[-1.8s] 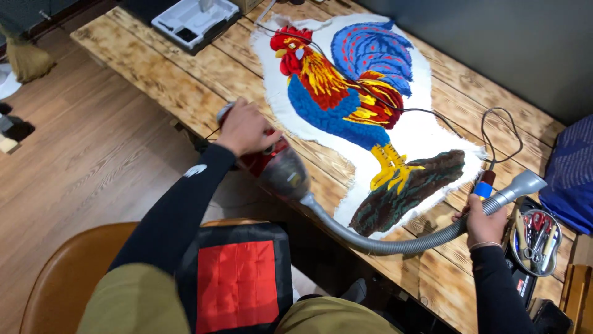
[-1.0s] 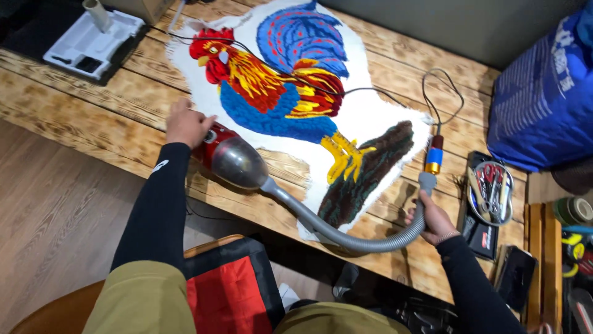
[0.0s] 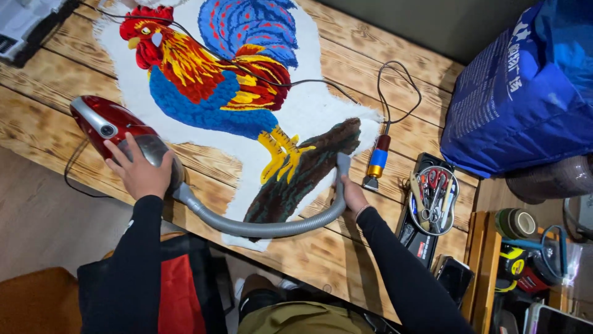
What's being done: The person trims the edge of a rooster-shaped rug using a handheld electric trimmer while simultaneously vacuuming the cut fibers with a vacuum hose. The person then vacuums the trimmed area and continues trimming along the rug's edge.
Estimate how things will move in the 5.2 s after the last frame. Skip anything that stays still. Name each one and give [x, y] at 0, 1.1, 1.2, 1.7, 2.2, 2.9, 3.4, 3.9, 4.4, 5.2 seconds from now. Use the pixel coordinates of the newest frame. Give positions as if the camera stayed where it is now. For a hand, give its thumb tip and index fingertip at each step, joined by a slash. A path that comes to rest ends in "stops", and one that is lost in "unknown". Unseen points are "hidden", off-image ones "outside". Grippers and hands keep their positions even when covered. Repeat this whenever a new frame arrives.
gray vacuum hose with nozzle: [283, 228] [299, 235] [296, 219] [298, 252] [301, 241] [315, 218] [243, 235] [239, 242] [235, 245] [236, 246]
left hand: [171, 156]/[128, 135] [175, 170]/[131, 153] [176, 171]/[130, 155] [171, 174]/[126, 158] [309, 164]/[301, 156] [347, 162]/[341, 159] [354, 173]/[348, 170] [349, 174]/[341, 172] stops
right hand: [344, 176]/[334, 187] [366, 186]/[354, 193] [369, 165]/[355, 171] [360, 197]/[344, 204] [346, 176]/[341, 184] [374, 152]/[373, 150] [353, 152]/[352, 149] [357, 145]/[359, 146] [354, 149]/[357, 149] [357, 153]/[360, 150]

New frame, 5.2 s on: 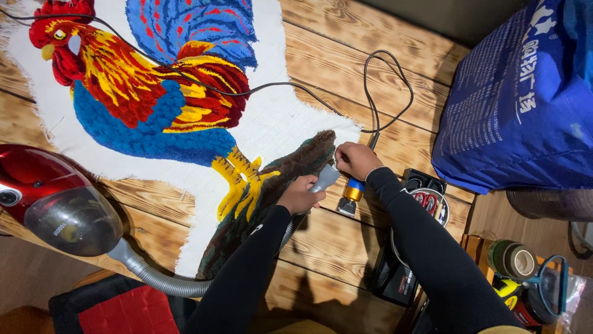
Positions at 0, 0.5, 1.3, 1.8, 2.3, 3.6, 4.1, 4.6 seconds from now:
gray vacuum hose with nozzle: [196, 289] [197, 290] [197, 290] [197, 290] [197, 290] [198, 292] [197, 293] [269, 240]
left hand: [325, 194]/[323, 186] [325, 194]/[322, 186] [326, 195]/[324, 187] [326, 195]/[324, 187] [326, 195]/[324, 187] [326, 196]/[324, 189] [325, 195]/[323, 188] [305, 171]/[301, 160]
right hand: [338, 163]/[342, 160] [338, 164]/[338, 159] [342, 160]/[346, 156] [342, 161]/[345, 158] [341, 161]/[344, 159] [340, 146]/[340, 143] [341, 159]/[341, 158] [346, 176]/[347, 172]

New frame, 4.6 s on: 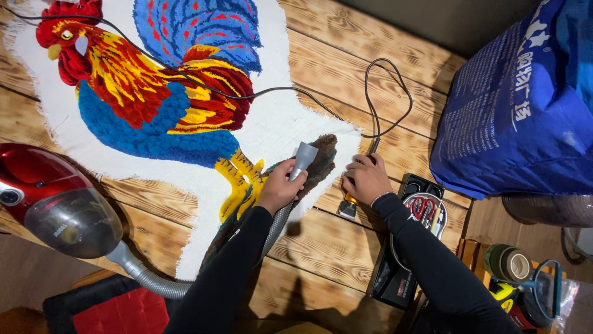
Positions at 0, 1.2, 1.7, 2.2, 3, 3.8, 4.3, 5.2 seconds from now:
gray vacuum hose with nozzle: [269, 241] [266, 247] [275, 294] [261, 272] [260, 305] [264, 296] outside outside
red and gold electric trimmer with blue tape: [356, 189] [388, 171] stops
left hand: [306, 173]/[302, 162] [311, 183]/[316, 161] [297, 179]/[308, 162] [299, 175]/[309, 156] [300, 177]/[310, 159] [266, 224]/[271, 197] [269, 222]/[277, 201] [262, 236]/[271, 216]
right hand: [346, 179]/[347, 175] [346, 169]/[332, 175] [326, 216]/[317, 229] [325, 189]/[313, 195] [316, 220]/[308, 231] [320, 221]/[319, 211] [285, 297]/[280, 293] [271, 291]/[278, 273]

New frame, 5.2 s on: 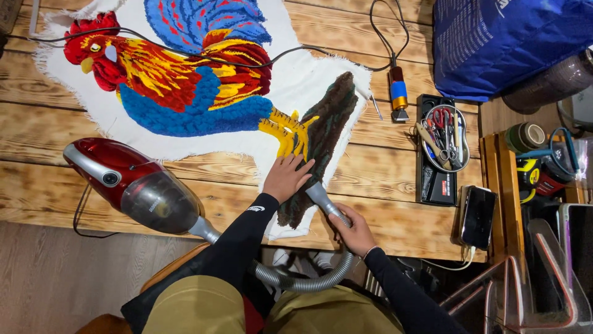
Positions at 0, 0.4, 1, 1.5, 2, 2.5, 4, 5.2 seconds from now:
gray vacuum hose with nozzle: [301, 285] [307, 283] [288, 292] [288, 302] [316, 289] [289, 304] [217, 270] [177, 297]
red and gold electric trimmer with blue tape: [397, 92] [397, 92] [397, 92] [397, 92] [397, 92] [397, 92] [397, 92] [336, 97]
left hand: [310, 177]/[312, 160] [305, 215]/[308, 178] [288, 251]/[299, 191] [296, 249]/[289, 186] [299, 249]/[282, 187] [319, 212]/[319, 208] [301, 200]/[286, 185] [266, 228]/[252, 229]
right hand: [333, 217]/[332, 205] [363, 235]/[367, 225] [320, 252]/[322, 236] [314, 247]/[314, 228] [381, 240]/[382, 228] [323, 233]/[320, 226] [300, 219]/[297, 218] [325, 100]/[325, 104]

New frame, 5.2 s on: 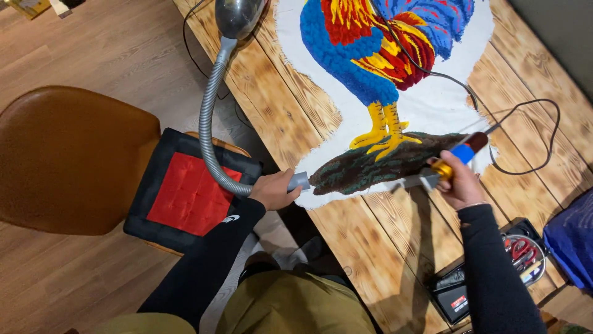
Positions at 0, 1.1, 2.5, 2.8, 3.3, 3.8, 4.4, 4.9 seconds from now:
gray vacuum hose with nozzle: [208, 156] [204, 134] [202, 129] stops
red and gold electric trimmer with blue tape: [459, 157] [323, 124] [316, 128] [321, 125] [314, 128] [314, 127] [307, 135] [302, 139]
left hand: [299, 187]/[290, 177] [297, 187]/[302, 172] stops
right hand: [446, 154]/[441, 158] [335, 138]/[344, 128] [322, 146]/[333, 126] [325, 142]/[340, 124] [320, 147]/[333, 126] [319, 146]/[334, 125] [314, 152]/[327, 134] [309, 157]/[320, 136]

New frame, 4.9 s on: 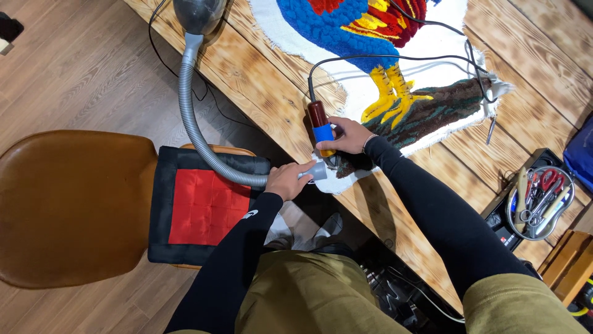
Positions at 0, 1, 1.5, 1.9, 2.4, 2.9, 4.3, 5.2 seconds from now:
gray vacuum hose with nozzle: [200, 147] [180, 157] [174, 141] [184, 139] [186, 141] [186, 142] [184, 142] [200, 133]
red and gold electric trimmer with blue tape: [322, 134] [372, 184] [366, 196] [360, 196] [360, 195] [363, 201] [361, 207] [354, 212]
left hand: [311, 177]/[314, 161] [296, 190]/[300, 174] [303, 178]/[307, 160] [309, 180]/[316, 165] [309, 180]/[315, 166] [308, 180]/[314, 165] [304, 178]/[311, 163] [320, 171]/[328, 161]
right hand: [318, 148]/[321, 125] [358, 186]/[377, 177] [353, 197]/[376, 188] [347, 197]/[368, 189] [346, 197]/[368, 188] [350, 200]/[371, 193] [349, 205]/[371, 203] [342, 212]/[363, 205]

